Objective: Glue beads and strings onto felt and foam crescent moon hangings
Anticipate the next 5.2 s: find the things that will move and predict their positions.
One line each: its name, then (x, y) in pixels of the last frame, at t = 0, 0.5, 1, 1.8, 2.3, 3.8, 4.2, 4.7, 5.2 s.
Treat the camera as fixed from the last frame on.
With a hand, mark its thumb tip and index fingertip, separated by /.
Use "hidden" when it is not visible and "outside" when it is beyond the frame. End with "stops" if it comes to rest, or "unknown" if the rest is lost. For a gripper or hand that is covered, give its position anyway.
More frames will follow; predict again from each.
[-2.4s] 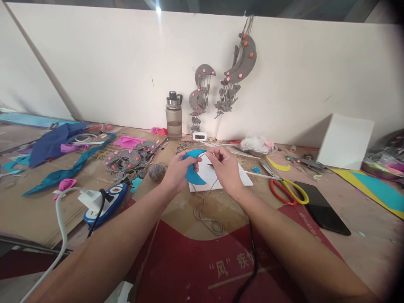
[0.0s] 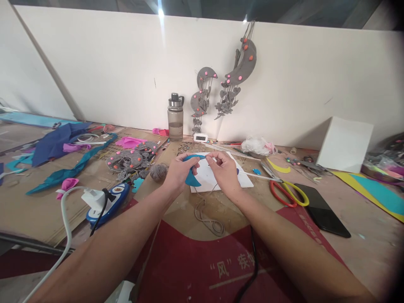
blue felt crescent moon: (190, 175) (192, 173) (198, 170) (194, 184) (197, 182) (200, 186) (199, 187) (201, 190) (198, 184)
gray yarn string: (203, 205) (204, 204) (204, 207) (205, 216) stops
left hand: (200, 158)/(197, 161) (199, 156)/(201, 157) (186, 153)/(187, 156) (199, 157)/(201, 166) (204, 159)/(205, 166) (218, 175)/(214, 173) (215, 172)/(212, 174) (216, 177)/(214, 176) (211, 169)/(207, 172)
right hand: (208, 157)/(206, 158) (212, 155)/(211, 159) (221, 160)/(222, 167) (217, 173)/(219, 178) (220, 171)/(222, 176) (223, 171)/(221, 172) (220, 172)/(218, 170) (220, 174)/(219, 175) (220, 171)/(218, 169)

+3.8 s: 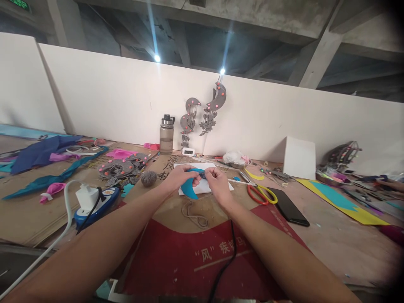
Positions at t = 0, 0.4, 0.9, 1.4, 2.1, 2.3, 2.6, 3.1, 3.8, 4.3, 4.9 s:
blue felt crescent moon: (187, 185) (186, 186) (188, 188) (186, 184) (187, 184) (183, 166) (178, 161) (185, 169) (187, 174) (184, 172) (185, 172)
blue hot glue gun: (206, 175) (206, 175) (206, 175) (206, 175) (206, 175) (206, 175) (206, 175) (214, 176) (228, 163) (216, 165) (214, 168)
gray yarn string: (191, 211) (191, 211) (190, 211) (192, 210) (188, 209) (190, 205) (194, 204) (200, 202) (199, 203) stops
left hand: (202, 174)/(199, 174) (199, 172)/(197, 174) (200, 176)/(199, 176) (196, 170)/(193, 173) (198, 172)/(196, 173) (193, 165)/(190, 165) (184, 162)/(184, 161) (186, 171)/(187, 169) (186, 175)/(189, 176) (184, 172)/(186, 172) (185, 172)/(187, 173)
right hand: (206, 172)/(205, 174) (203, 172)/(202, 172) (204, 173)/(203, 175) (203, 170)/(203, 171) (203, 171)/(203, 173) (200, 173)/(202, 171) (219, 167)/(219, 168) (213, 184)/(221, 182) (221, 175)/(225, 170) (210, 178)/(209, 176) (209, 180)/(209, 177)

